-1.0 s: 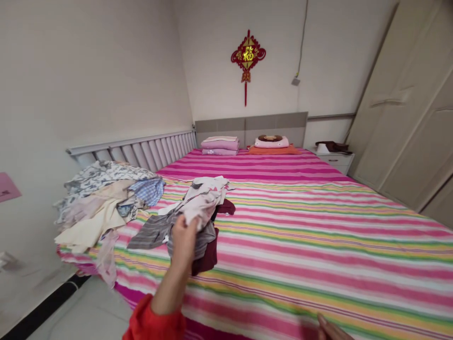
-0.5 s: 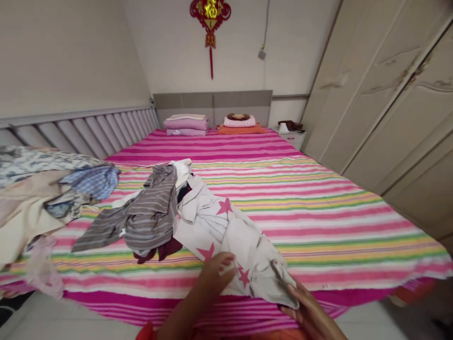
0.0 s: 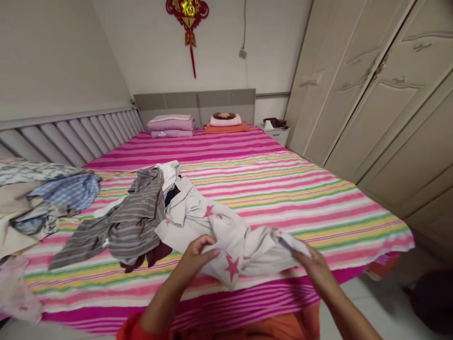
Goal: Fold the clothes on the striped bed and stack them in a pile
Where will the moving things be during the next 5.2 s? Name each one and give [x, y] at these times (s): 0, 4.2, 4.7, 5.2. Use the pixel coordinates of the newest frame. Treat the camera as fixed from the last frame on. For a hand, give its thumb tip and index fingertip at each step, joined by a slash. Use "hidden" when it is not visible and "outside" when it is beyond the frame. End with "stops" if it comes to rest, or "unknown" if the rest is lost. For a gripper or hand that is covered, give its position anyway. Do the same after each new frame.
white T-shirt with pink stars: [232, 242] [242, 206] [243, 208] [245, 214]
left hand: [220, 256]/[213, 253] [211, 215]/[210, 208] unknown
right hand: [297, 245]/[290, 234] [295, 189]/[296, 194] [290, 180]/[293, 183] [290, 177]/[291, 177]

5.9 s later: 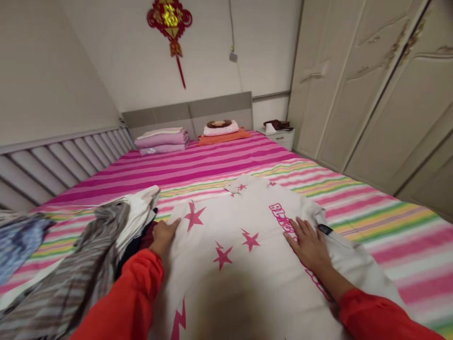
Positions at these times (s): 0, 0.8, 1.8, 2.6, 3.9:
white T-shirt with pink stars: [248, 264] [240, 267] [240, 267] [240, 267] [243, 279]
left hand: [180, 217]/[173, 220] [287, 241]/[285, 227] [173, 277]/[167, 261] [163, 307]/[160, 285] outside
right hand: [287, 232]/[290, 220] [293, 233]/[291, 220] [289, 230]/[290, 219] [415, 307]/[402, 283] outside

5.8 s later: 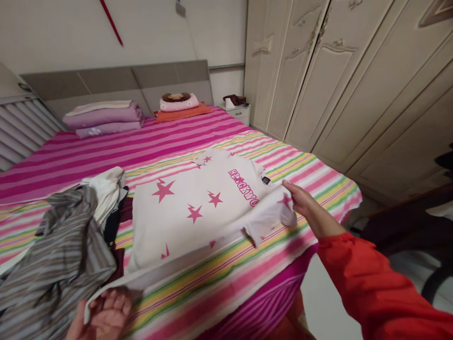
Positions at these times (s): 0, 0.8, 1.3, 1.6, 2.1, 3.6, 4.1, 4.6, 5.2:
white T-shirt with pink stars: [211, 217] [207, 215] [203, 209] [206, 210] [210, 212] [210, 228] stops
left hand: [87, 296]/[98, 298] [203, 250]/[208, 239] [214, 212]/[213, 201] [208, 230]/[211, 219] [165, 246]/[165, 235] unknown
right hand: [278, 182]/[275, 185] [259, 192]/[261, 194] [259, 198]/[265, 198] [263, 204]/[269, 204] [245, 210]/[240, 205] [294, 216]/[300, 217] [253, 224]/[246, 221] [280, 221]/[278, 221] [272, 204]/[269, 204]

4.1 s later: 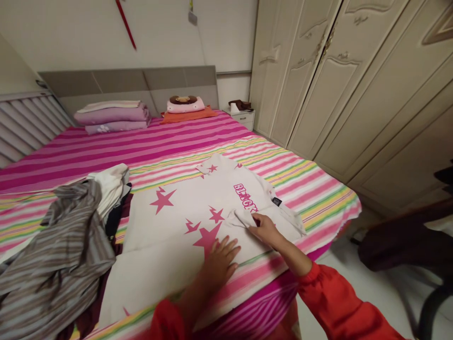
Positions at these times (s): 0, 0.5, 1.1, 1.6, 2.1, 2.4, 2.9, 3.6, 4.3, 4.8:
left hand: [235, 262]/[240, 247] [222, 232]/[227, 233] [228, 236]/[224, 229] [231, 245]/[231, 230] [145, 255]/[143, 241] [182, 241]/[184, 227] [155, 227]/[149, 218] [150, 197]/[145, 193] [149, 195]/[152, 189] [138, 208]/[141, 207]
right hand: [251, 228]/[245, 224] [278, 226]/[276, 226] [271, 208]/[268, 208] [250, 228]/[247, 215] [253, 222]/[250, 211] [244, 221]/[238, 209] [234, 194]/[233, 185] [226, 170]/[228, 163] [222, 166]/[225, 164] [238, 175]/[242, 170]

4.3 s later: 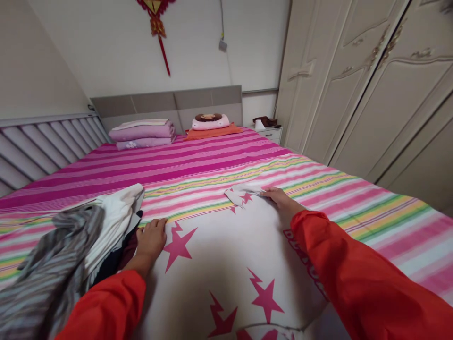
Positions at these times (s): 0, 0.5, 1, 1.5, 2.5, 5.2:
white T-shirt with pink stars: [241, 293] [249, 306] [250, 319] [245, 318] [239, 313] [241, 316]
left hand: [160, 229]/[166, 220] [141, 259]/[146, 255] outside [188, 323]/[192, 304] [236, 256]/[232, 238] [147, 266]/[144, 263]
right hand: [259, 193]/[262, 191] [299, 217]/[301, 207] [381, 318]/[371, 299] [350, 288]/[349, 278] [337, 228]/[334, 230] [381, 332]/[368, 327]

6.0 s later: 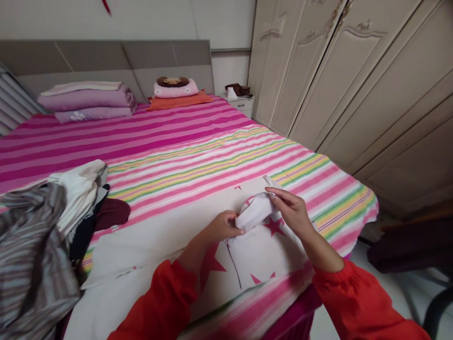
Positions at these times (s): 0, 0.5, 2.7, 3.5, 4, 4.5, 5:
white T-shirt with pink stars: [212, 247] [211, 247] [208, 248] [197, 267] [179, 274] [177, 273] [177, 280]
left hand: [247, 234]/[243, 228] [221, 207]/[210, 200] [225, 231]/[223, 215] unknown
right hand: [271, 195]/[264, 190] [264, 182]/[261, 175] [280, 206]/[287, 209] [251, 213]/[250, 204] [184, 270]/[190, 236] [216, 259]/[210, 238] [223, 257]/[218, 236]

